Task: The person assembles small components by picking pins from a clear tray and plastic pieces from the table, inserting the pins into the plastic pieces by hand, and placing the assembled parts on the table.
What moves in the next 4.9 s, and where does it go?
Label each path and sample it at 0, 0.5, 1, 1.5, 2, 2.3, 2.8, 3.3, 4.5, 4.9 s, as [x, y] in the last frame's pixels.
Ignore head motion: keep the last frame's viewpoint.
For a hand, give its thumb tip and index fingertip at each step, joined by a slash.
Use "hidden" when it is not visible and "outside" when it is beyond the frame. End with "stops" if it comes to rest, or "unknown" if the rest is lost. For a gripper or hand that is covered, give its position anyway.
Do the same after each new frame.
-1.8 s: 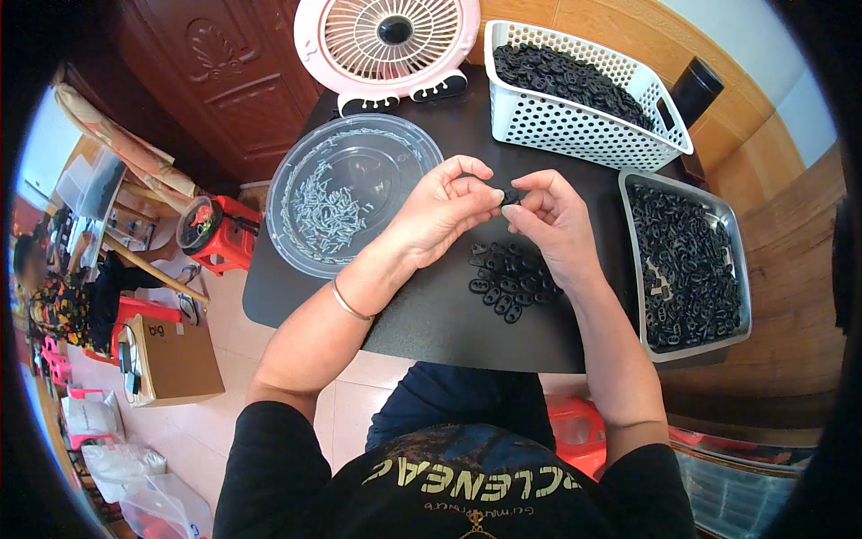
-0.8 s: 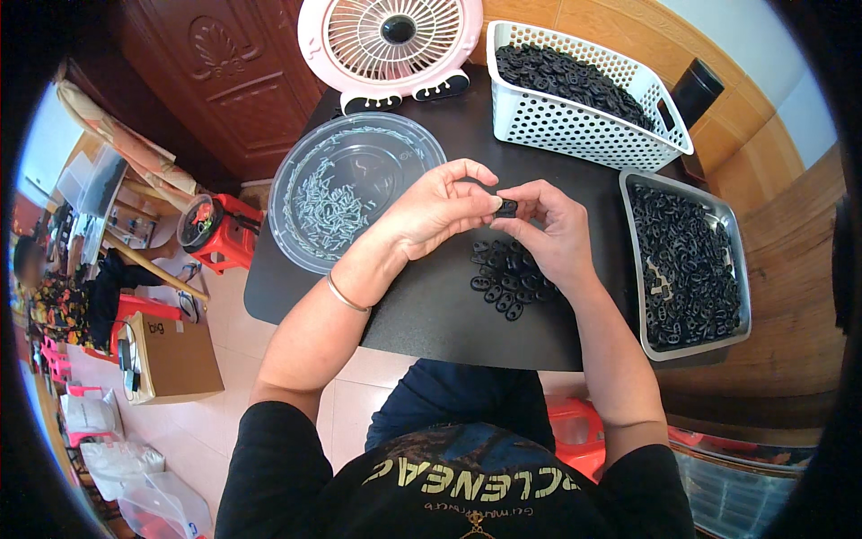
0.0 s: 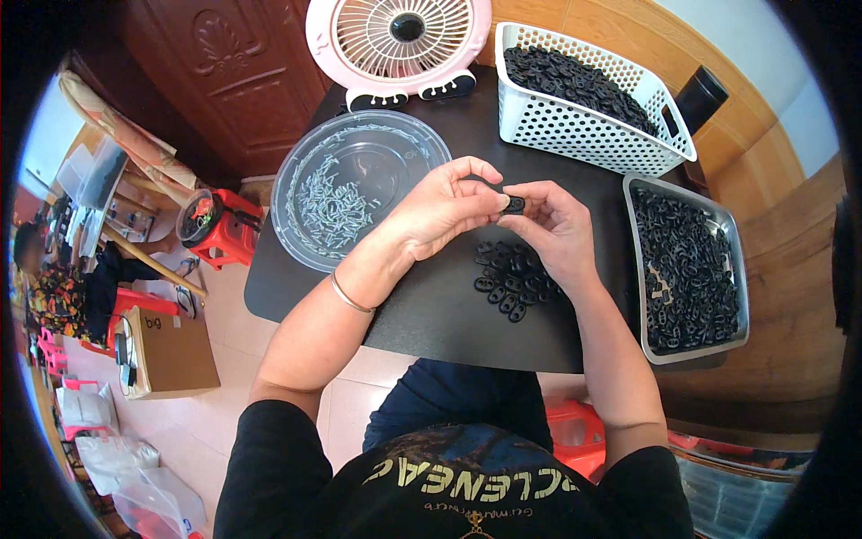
black plastic piece: hidden hidden hidden hidden hidden hidden [527, 236] [531, 207] stops
small metal pin: hidden hidden hidden hidden hidden hidden [514, 184] [511, 197] [521, 203] [520, 204]
left hand: [505, 194]/[498, 176] [440, 131]/[439, 120] [372, 200]/[382, 191] [365, 180]/[372, 171] [370, 192]/[374, 188] [385, 178]/[384, 172] [520, 175]/[522, 163] [512, 189]/[518, 182] [516, 197]/[519, 175] [518, 202]/[521, 175]
right hand: [506, 217]/[513, 193] [562, 67]/[602, 54] [555, 175]/[557, 152] [546, 180]/[543, 165] [554, 178]/[552, 166] [577, 232]/[575, 222] [543, 238]/[541, 225] [536, 205]/[531, 197] [539, 204]/[544, 169] [537, 206]/[545, 177]

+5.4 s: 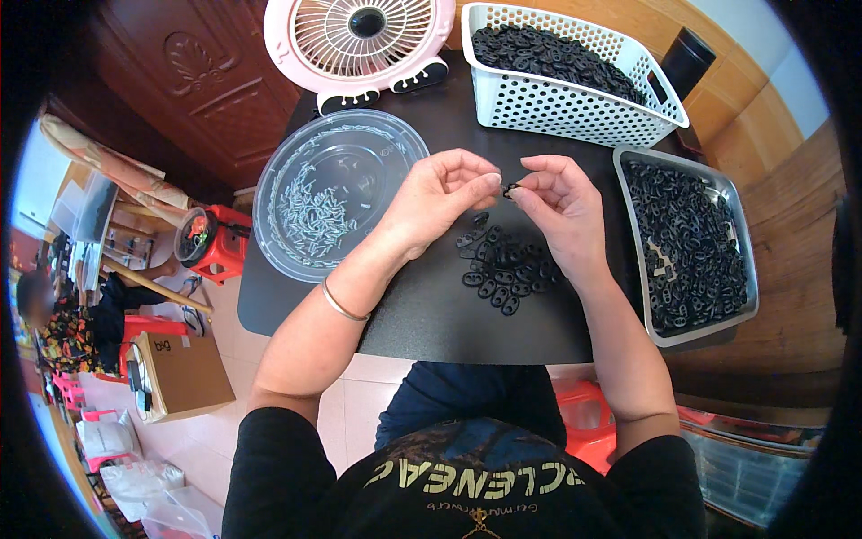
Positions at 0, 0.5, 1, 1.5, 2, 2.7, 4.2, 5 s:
black oval plastic piece: [481, 218] [481, 218] [481, 218] [492, 198] [494, 179] [504, 183] stops
left hand: [499, 178]/[500, 169] [502, 189]/[502, 189] [494, 198]/[489, 187] [491, 203]/[497, 190] [492, 182]/[499, 162] [500, 190]/[509, 170] [500, 182]/[508, 166] [496, 175]/[503, 163]
right hand: [521, 190]/[529, 162] [519, 193]/[526, 167] [529, 181]/[525, 169] [526, 186]/[525, 172] [527, 185]/[524, 170] [521, 192]/[524, 182] [523, 187]/[527, 181] [521, 189]/[532, 188]

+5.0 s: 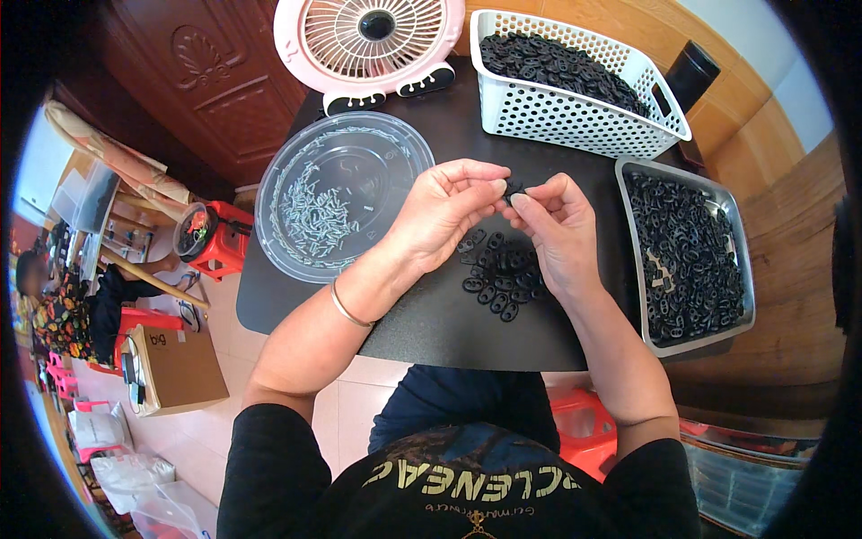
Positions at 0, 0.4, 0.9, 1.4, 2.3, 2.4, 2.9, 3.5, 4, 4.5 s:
black plastic piece: [515, 193] [515, 191] [516, 190] [515, 192] [512, 208] [513, 208] [514, 206] [527, 180] hidden hidden
black oval plastic piece: [512, 187] [512, 184] [512, 185] [512, 189] [509, 207] [510, 207] [512, 205] [526, 181] hidden hidden
right hand: [524, 196]/[535, 195] [522, 195]/[534, 195] [526, 194]/[536, 194] [525, 195]/[534, 195] [505, 219]/[510, 188] [505, 219]/[510, 189] [507, 216]/[511, 187] [520, 187]/[525, 163] [554, 78]/[573, 50] [570, 264]/[564, 247]

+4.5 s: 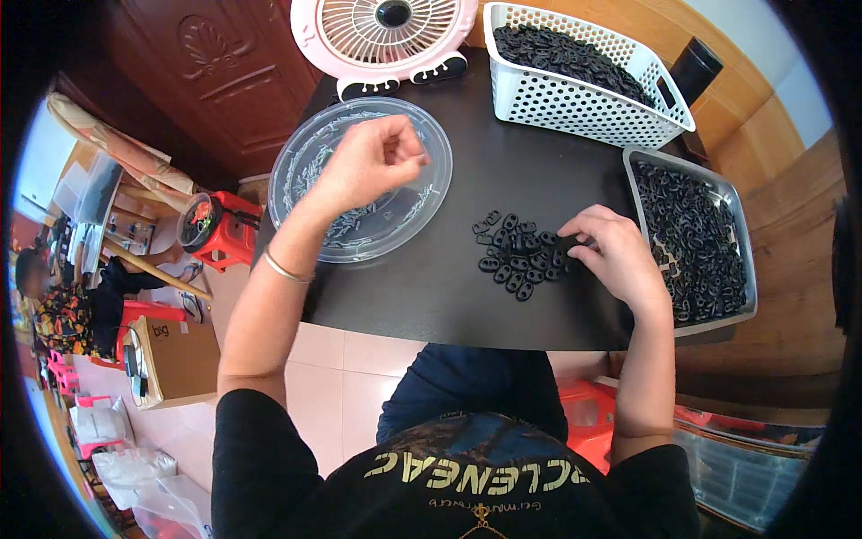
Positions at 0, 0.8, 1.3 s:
black plastic piece: hidden [510, 215] [513, 174]
small metal pin: [426, 160] [501, 175] [501, 169]
left hand: [418, 160]/[414, 155] [501, 168]/[504, 160] [497, 162]/[502, 145]
right hand: [581, 247]/[575, 229] [525, 215]/[523, 207] [525, 172]/[522, 153]

